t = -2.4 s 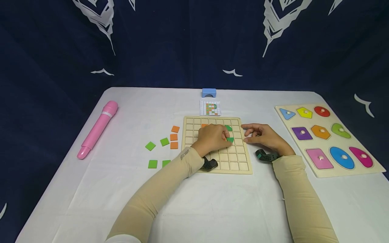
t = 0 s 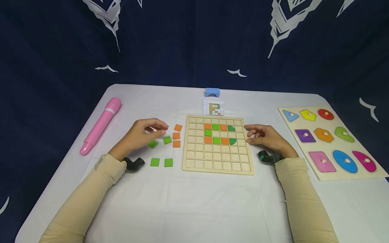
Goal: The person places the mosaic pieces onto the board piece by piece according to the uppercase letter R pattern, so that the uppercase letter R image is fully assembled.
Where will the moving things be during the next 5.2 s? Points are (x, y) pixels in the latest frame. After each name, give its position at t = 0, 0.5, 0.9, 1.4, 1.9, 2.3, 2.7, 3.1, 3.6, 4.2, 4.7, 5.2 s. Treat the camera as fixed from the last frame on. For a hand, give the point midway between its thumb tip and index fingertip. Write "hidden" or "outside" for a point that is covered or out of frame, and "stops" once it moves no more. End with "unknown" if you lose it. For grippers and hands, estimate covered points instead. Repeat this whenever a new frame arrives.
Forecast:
light green square tile: (153, 144) (153, 144) (153, 144) (154, 143) (156, 138) (164, 132) (177, 127) (199, 126) (225, 123) (237, 124) (233, 128) (232, 133)
left hand: (171, 130) (160, 133) (155, 141) (155, 143) (157, 139) (166, 133) (179, 129) (201, 128) (227, 124) (239, 126) (236, 128) (236, 133)

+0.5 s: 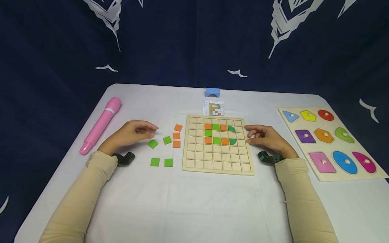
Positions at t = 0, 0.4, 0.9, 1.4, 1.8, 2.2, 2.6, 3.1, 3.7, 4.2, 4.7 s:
light green square tile: (153, 144) (153, 144) (154, 143) (156, 138) (164, 132) (178, 127) (200, 126) (225, 123) (237, 125) (233, 128) (233, 134)
left hand: (160, 133) (155, 141) (155, 143) (157, 139) (167, 133) (179, 129) (202, 128) (227, 124) (239, 126) (236, 129) (236, 133)

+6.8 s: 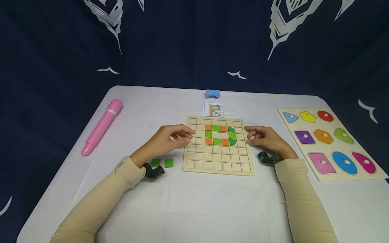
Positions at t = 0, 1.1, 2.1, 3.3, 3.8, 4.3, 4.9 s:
light green square tile: (156, 163) (156, 163) (157, 160) (189, 143) (206, 146) stops
left hand: (196, 137) (167, 148) (157, 163) (189, 145) (208, 148) stops

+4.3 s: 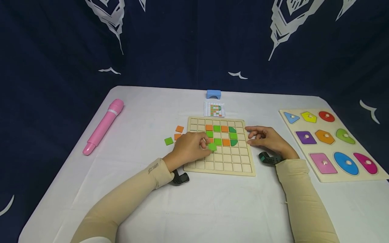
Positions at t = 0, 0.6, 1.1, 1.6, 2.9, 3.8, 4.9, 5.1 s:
orange square tile: (179, 129) (179, 129) (179, 129) (179, 129) (180, 129) (181, 125) (206, 135) (212, 139)
left hand: (213, 148) (211, 148) (211, 148) (209, 142) (181, 127) (183, 125) (209, 136) (215, 140)

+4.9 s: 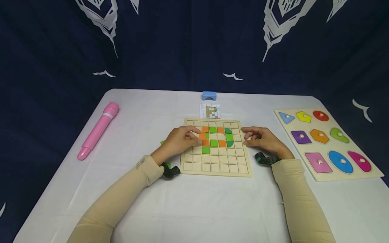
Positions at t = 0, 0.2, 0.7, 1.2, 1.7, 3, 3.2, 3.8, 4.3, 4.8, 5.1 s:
orange square tile: (202, 136) (208, 141) (214, 146) (214, 150) stops
left hand: (205, 137) (211, 141) (216, 147) (216, 150) (217, 151) (180, 132) (177, 131) (175, 136) (177, 140) (176, 139) (179, 137)

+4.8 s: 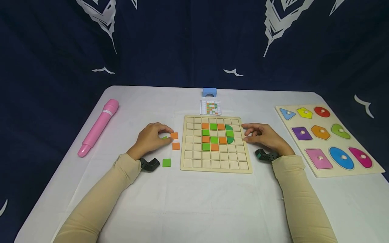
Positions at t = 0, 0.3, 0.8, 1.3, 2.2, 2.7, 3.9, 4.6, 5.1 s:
orange square tile: (174, 135) (177, 132) (187, 140) (200, 149) (207, 154) stops
light green square tile: (167, 163) (167, 163) (167, 163) (167, 163) (167, 163) (167, 163) (167, 163) (167, 162) (176, 157)
left hand: (177, 136) (180, 133) (190, 141) (202, 150) (209, 155) (209, 156) (176, 155) (169, 164) (179, 159)

